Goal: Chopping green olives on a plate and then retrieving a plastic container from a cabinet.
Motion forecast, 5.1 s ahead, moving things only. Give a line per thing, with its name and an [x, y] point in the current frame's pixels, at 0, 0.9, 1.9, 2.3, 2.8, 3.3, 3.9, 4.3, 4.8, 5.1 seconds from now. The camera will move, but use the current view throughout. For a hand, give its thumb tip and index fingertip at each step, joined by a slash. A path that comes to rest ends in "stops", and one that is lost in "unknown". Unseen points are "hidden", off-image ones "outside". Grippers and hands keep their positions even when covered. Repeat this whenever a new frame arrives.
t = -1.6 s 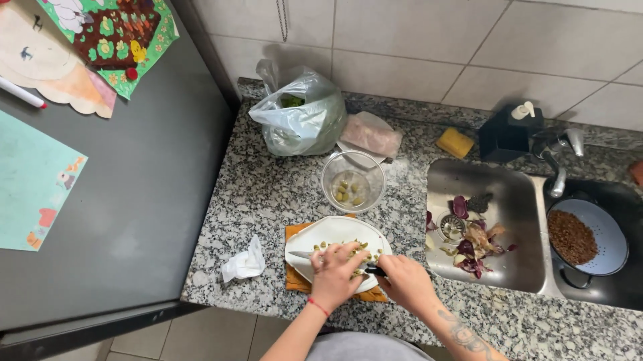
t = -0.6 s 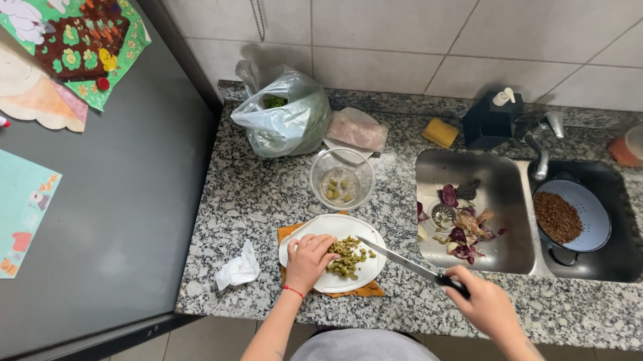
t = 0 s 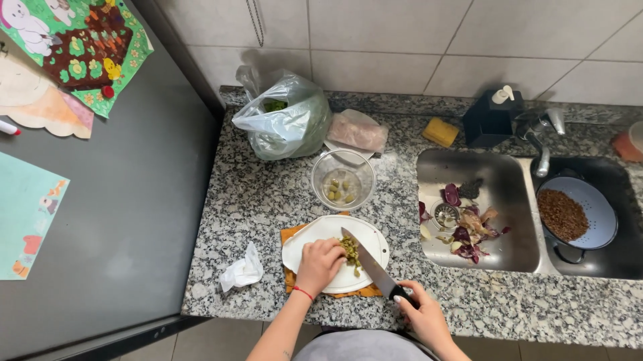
black-handled kitchen knife: [381, 277] [356, 267] [352, 253] [357, 251] [345, 238] [347, 246] [354, 251] [356, 256] [355, 255] [354, 262]
pile of chopped green olives: [350, 254] [330, 254] stops
left hand: [345, 261]/[343, 256] [308, 265]/[305, 270] [305, 258]/[300, 259] [312, 260]/[307, 261] [302, 254]/[298, 255] [303, 255]/[300, 256] [306, 254]/[304, 258] [303, 256]/[302, 260] [305, 255]/[302, 257] [306, 252]/[304, 255]
right hand: [399, 298]/[396, 286] [370, 279]/[370, 267] [366, 246]/[355, 245] [364, 249]/[361, 243] [355, 241]/[353, 237] [357, 247]/[357, 244] [357, 254]/[368, 249] [359, 259]/[372, 257] [365, 263]/[361, 257] [364, 264]/[358, 255]

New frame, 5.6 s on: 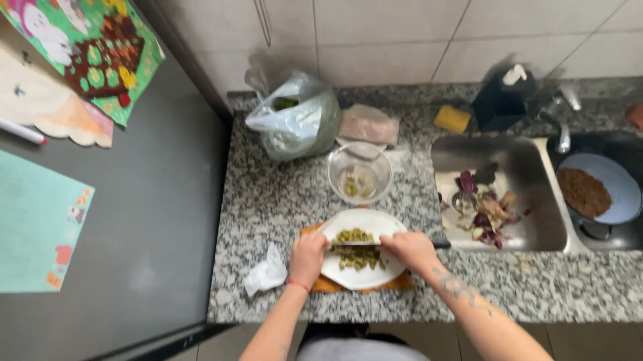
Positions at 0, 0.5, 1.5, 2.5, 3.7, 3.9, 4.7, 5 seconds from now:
black-handled kitchen knife: [377, 244] [374, 236] [378, 245] [379, 242] [376, 245] [387, 267] [380, 250] [378, 243]
left hand: [329, 242]/[326, 246] [329, 244]/[324, 246] [328, 247]/[325, 248] [328, 244]/[326, 247] [330, 245]/[326, 246] [337, 263]/[334, 271] [332, 251]/[329, 258] [330, 249]/[328, 255]
right hand: [386, 246]/[380, 239] [384, 241]/[379, 235] [383, 245]/[383, 240] [381, 246]/[391, 243] [384, 246]/[381, 240] [390, 269]/[403, 268] [383, 253]/[394, 251] [382, 248]/[386, 243]

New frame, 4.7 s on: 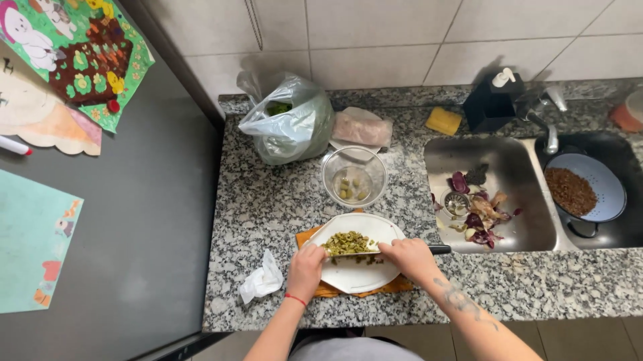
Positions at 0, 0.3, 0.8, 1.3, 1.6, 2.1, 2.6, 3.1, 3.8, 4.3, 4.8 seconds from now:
black-handled kitchen knife: [376, 253] [374, 245] [371, 241] [369, 238] [358, 223] [381, 253] [379, 251] [374, 238] [368, 232] [355, 231] [382, 258]
left hand: [328, 255]/[325, 262] [326, 253]/[324, 259] [322, 254]/[319, 256] [322, 251]/[319, 253] [314, 245]/[313, 246] [329, 257]/[327, 262] [324, 258]/[323, 265] [328, 254]/[322, 257] [320, 248]/[316, 255] [312, 252]/[311, 258] [330, 257]/[328, 263]
right hand: [379, 255]/[389, 253] [378, 250]/[381, 245] [371, 244]/[373, 238] [372, 241]/[373, 234] [361, 228]/[369, 222] [385, 257]/[392, 254] [375, 257]/[386, 250] [375, 244]/[380, 238] [368, 241]/[380, 236] [359, 235]/[363, 227] [396, 258]/[393, 255]

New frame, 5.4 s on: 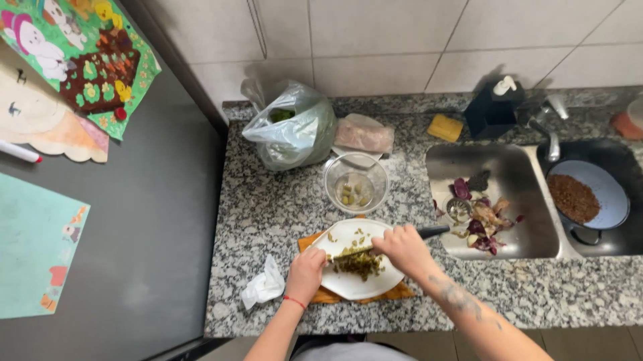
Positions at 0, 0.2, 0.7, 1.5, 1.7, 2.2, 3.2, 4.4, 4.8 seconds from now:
black-handled kitchen knife: [374, 248] [372, 246] [364, 236] [378, 253] [384, 269] [383, 260] [370, 242] [384, 261] [379, 254]
right hand: [372, 256]/[383, 250] [367, 253]/[380, 247] [364, 246]/[373, 240] [382, 258]/[389, 253] [394, 270]/[393, 267] [405, 263]/[391, 261] [375, 246]/[377, 244] [402, 264]/[389, 262] [387, 254]/[387, 254]

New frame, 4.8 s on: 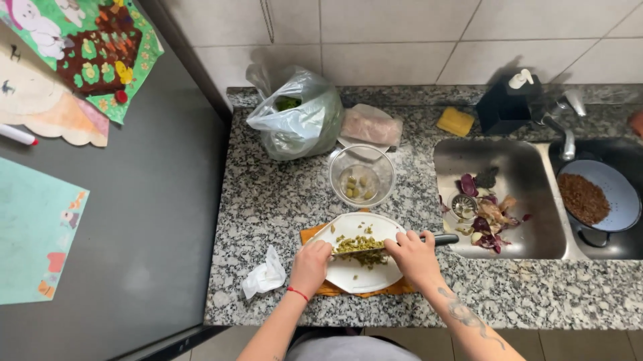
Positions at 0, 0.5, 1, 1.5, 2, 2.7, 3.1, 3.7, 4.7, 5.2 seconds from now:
black-handled kitchen knife: [384, 248] [379, 239] [377, 235] [391, 265] [381, 244] [377, 234] [385, 240] [385, 247] [377, 230] [379, 242]
left hand: [329, 256]/[327, 258] [327, 252]/[323, 255] [328, 248]/[323, 249] [335, 271]/[339, 278] [330, 247]/[329, 251] [328, 245]/[323, 248] [333, 251]/[327, 257] [331, 250]/[328, 259] [327, 246]/[321, 250] [325, 252]/[323, 259]
right hand: [393, 248]/[392, 248] [384, 243]/[387, 240] [381, 237]/[386, 235] [409, 266]/[403, 266] [390, 245]/[392, 245] [383, 233]/[386, 229] [399, 242]/[393, 241] [405, 251]/[390, 246] [388, 230]/[387, 229] [410, 248]/[388, 243]

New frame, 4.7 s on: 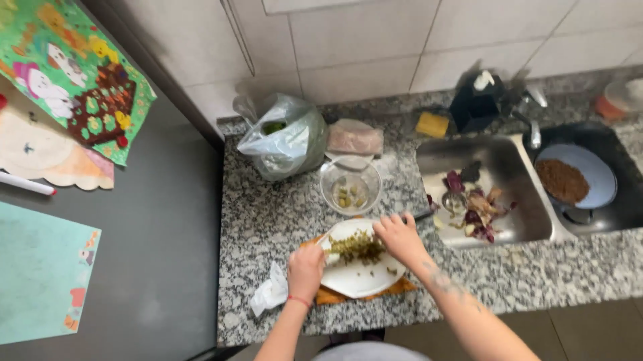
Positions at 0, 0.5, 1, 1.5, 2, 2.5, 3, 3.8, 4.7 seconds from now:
black-handled kitchen knife: [372, 237] [375, 247] [386, 258] [384, 254] [381, 249] [377, 243] [376, 242] [370, 225] [385, 250]
left hand: [326, 257]/[322, 261] [325, 263]/[324, 270] [330, 268]/[334, 274] [326, 266]/[329, 272] [331, 263]/[328, 270] [329, 261]/[325, 267] [323, 259]/[322, 265] [322, 254]/[324, 255] [336, 261]/[332, 266]
right hand: [383, 235]/[382, 234] [405, 249]/[384, 247] [393, 257]/[399, 254] [385, 254]/[395, 253] [386, 250]/[391, 248] [381, 247]/[388, 245] [378, 246]/[388, 242] [385, 225]/[382, 225] [389, 252]/[397, 251]

